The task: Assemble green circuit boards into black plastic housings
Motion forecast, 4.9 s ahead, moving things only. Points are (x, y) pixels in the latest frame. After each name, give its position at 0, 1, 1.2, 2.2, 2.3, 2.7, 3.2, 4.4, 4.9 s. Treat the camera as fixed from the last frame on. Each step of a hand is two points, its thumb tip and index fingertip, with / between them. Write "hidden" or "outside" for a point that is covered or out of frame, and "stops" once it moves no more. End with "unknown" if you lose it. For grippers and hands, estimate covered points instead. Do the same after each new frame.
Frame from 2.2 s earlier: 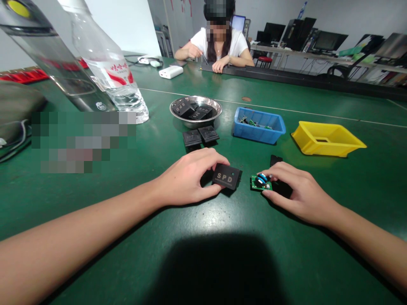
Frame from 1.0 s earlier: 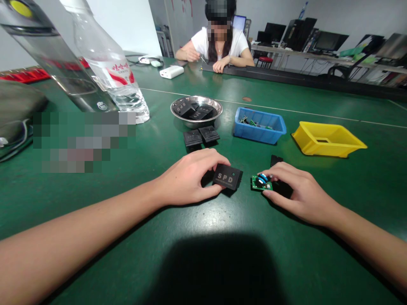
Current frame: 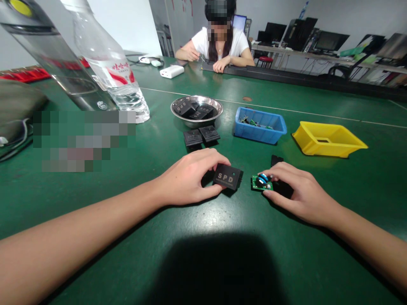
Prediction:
left hand: (220, 181)/(229, 170) (221, 183)/(229, 171) (220, 182)/(228, 170) (217, 186)/(224, 169) (217, 186)/(225, 169) (218, 184)/(228, 167) (227, 187)/(237, 171) (219, 185)/(233, 173) (219, 186)/(233, 173)

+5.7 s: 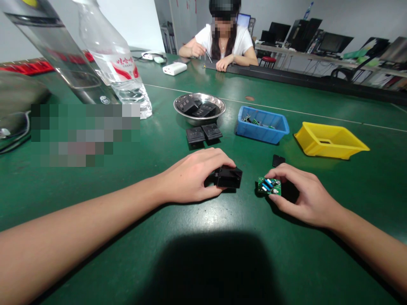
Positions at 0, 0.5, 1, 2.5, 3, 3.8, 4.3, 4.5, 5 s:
right hand: (270, 193)/(266, 182) (270, 193)/(268, 185) stops

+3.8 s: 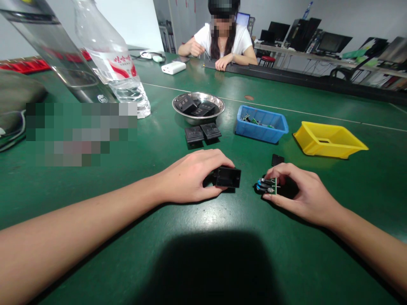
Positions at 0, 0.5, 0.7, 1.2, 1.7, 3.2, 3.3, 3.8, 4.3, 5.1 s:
green circuit board with blue components: (268, 186) (267, 185) (267, 185) (267, 184) (267, 184) (273, 174) (271, 174) (269, 178) (269, 182) (271, 177)
right hand: (265, 193)/(271, 185) (265, 193)/(270, 184) (265, 192)/(271, 184) (265, 193)/(270, 184) (265, 193)/(269, 183) (269, 182)/(276, 171) (269, 182)/(275, 170) (267, 186)/(271, 175) (266, 189)/(269, 176) (267, 185)/(271, 174)

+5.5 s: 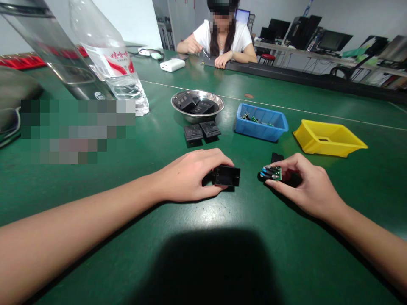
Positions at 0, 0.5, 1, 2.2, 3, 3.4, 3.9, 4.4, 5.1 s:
right hand: (268, 180)/(273, 171) (270, 176)/(280, 166) (270, 178)/(274, 161) (270, 179)/(272, 163) stops

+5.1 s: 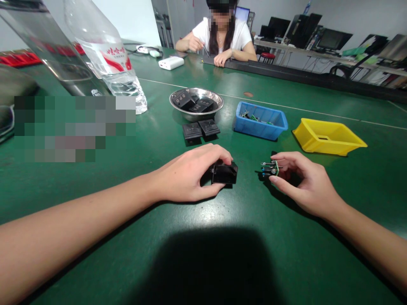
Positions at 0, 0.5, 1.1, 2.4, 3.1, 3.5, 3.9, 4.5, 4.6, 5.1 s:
black plastic SPD housing: (224, 173) (224, 173) (225, 174) (217, 158) (221, 168) (222, 169) (222, 170) (225, 167) stops
left hand: (221, 182)/(229, 167) (221, 182)/(224, 169) (220, 182)/(226, 167) (218, 170)/(225, 154) (214, 178)/(230, 163) (212, 178)/(230, 163) (214, 178)/(229, 164) (217, 177)/(231, 160) stops

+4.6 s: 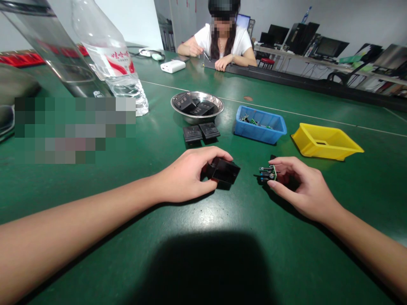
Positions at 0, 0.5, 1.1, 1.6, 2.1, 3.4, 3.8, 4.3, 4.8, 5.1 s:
left hand: (215, 180)/(231, 164) (217, 181)/(230, 163) (225, 183)/(229, 166) (222, 182)/(228, 166) (216, 182)/(227, 167) (213, 183)/(225, 169) (218, 182)/(226, 170) (214, 183)/(229, 172) (219, 187)/(234, 171) (223, 186)/(234, 170)

